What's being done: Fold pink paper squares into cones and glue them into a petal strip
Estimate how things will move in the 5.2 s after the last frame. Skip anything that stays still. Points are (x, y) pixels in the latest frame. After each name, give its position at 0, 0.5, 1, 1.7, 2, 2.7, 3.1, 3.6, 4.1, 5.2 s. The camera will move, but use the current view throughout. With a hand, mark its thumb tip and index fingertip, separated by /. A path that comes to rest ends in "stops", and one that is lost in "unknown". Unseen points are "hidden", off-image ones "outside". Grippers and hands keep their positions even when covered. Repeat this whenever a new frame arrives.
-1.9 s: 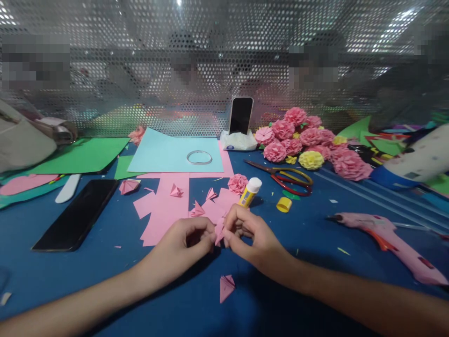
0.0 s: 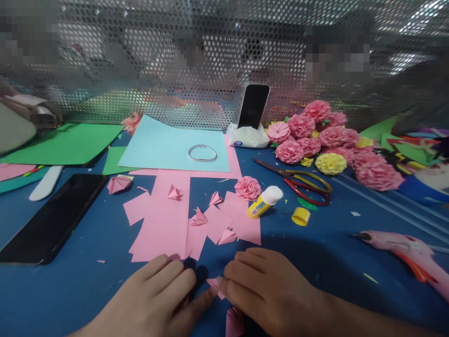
small folded pink paper cone: (217, 286) (216, 287) (216, 287) (218, 289) (218, 290) (219, 290) (217, 290) (220, 292) (216, 278) (212, 272)
left hand: (200, 292)/(210, 290) (198, 293)/(211, 285) (193, 298)/(205, 286) (194, 305)/(211, 284) (195, 312)/(211, 285) (188, 305)/(212, 287) (190, 299)/(208, 292) (193, 303)/(211, 290) (192, 300)/(212, 289) (192, 303)/(217, 282)
right hand: (225, 288)/(227, 294) (227, 300)/(227, 302) (225, 306)/(233, 308) (231, 301)/(235, 304) (226, 302)/(230, 298) (234, 316)/(249, 322) (228, 301)/(235, 305) (220, 307)/(233, 295) (228, 280)/(231, 286) (219, 273)/(221, 273)

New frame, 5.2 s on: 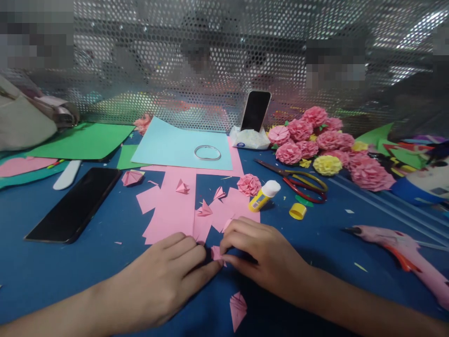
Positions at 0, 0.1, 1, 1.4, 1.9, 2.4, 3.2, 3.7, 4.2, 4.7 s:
right hand: (223, 256)/(224, 257) (225, 252)/(220, 250) (225, 255)/(229, 260) (229, 258)/(234, 266) (227, 262)/(227, 261) (227, 259)/(235, 268) (231, 262)/(228, 265) (223, 260)/(216, 256) (219, 256)/(220, 262) (229, 265)/(226, 268)

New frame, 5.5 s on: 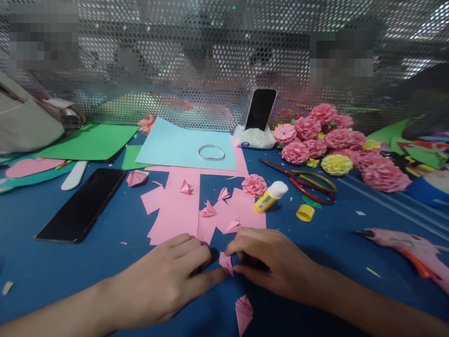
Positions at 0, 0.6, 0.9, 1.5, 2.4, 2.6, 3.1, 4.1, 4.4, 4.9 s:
right hand: (233, 266)/(230, 259) (232, 265)/(235, 263) (234, 264)/(236, 267) (236, 267)/(234, 271) (234, 262)/(235, 267) (232, 257)/(235, 265) (229, 261)/(233, 266) (235, 261)/(237, 265) (234, 255)/(235, 261) (236, 259)/(236, 264)

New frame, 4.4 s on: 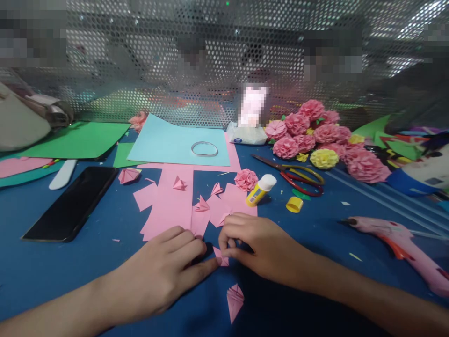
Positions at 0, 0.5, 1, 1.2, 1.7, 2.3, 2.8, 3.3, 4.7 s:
small folded pink paper cone: (222, 257) (221, 257) (221, 257) (222, 257) (221, 256) (222, 257) (222, 257) (227, 263) (262, 266)
left hand: (200, 270)/(221, 261) (200, 271)/(221, 260) (200, 268)/(222, 258) (199, 267)/(221, 258) (203, 265)/(221, 255) (202, 266)/(222, 256) (200, 264)/(221, 254) (219, 258)/(224, 258) (265, 272)/(242, 259)
right hand: (227, 247)/(227, 252) (228, 251)/(228, 254) (229, 251)/(227, 250) (231, 251)/(228, 249) (235, 267)/(229, 259) (237, 274)/(230, 262) (238, 259)/(240, 268) (243, 245)/(238, 255) (261, 284)/(248, 265)

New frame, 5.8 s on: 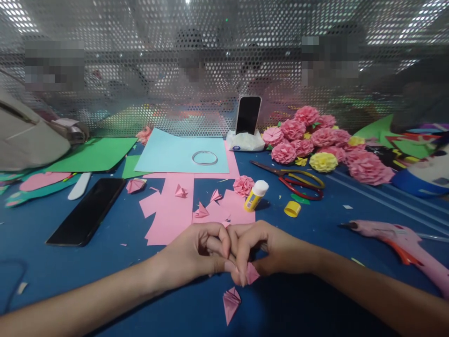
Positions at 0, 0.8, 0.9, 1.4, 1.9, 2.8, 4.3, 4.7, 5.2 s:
small folded pink paper cone: (251, 273) (248, 251) (246, 242) (234, 233) (232, 235) (225, 246) (224, 248) (223, 249) (225, 243)
pink petal strip of nested paper cones: (231, 303) (231, 302) (230, 275) (213, 235) (213, 234) (214, 241) (217, 249) (219, 250) (222, 244)
left hand: (248, 272)/(225, 256) (236, 308)/(240, 302) (231, 283)/(235, 280) (212, 236)/(218, 233) (210, 231)/(222, 230) (213, 237)/(219, 231) (218, 245)/(226, 241) (225, 250)/(226, 251) (222, 243)/(222, 251)
right hand: (242, 283)/(239, 283) (244, 256)/(239, 258) (244, 247)/(241, 251) (234, 234)/(234, 241) (233, 237)/(230, 243) (228, 251)/(236, 251) (225, 254)/(235, 255) (222, 257)/(231, 257) (219, 250)/(232, 252)

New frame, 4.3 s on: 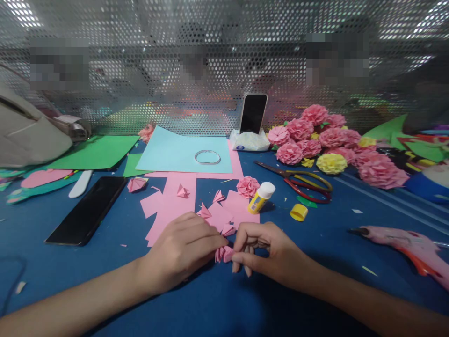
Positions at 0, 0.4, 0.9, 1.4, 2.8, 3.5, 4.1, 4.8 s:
small folded pink paper cone: (227, 254) (226, 254) (228, 248) (228, 245) (230, 256) (234, 253) (230, 251) (230, 252)
pink petal strip of nested paper cones: (220, 254) (221, 254) (224, 249) (225, 245) (227, 257) (230, 255) (229, 257) (228, 259)
left hand: (221, 250)/(230, 246) (229, 256)/(229, 255) (225, 248)/(225, 256) (231, 252)/(232, 270) (230, 257)/(228, 267) (227, 255)/(227, 265) (225, 250)/(231, 273) (227, 251)/(231, 276)
right hand: (229, 260)/(239, 260) (225, 262)/(234, 262) (222, 256)/(236, 257) (226, 259)/(236, 249) (234, 260)/(233, 263) (234, 255)/(243, 261) (232, 248)/(232, 251) (232, 252)/(232, 256)

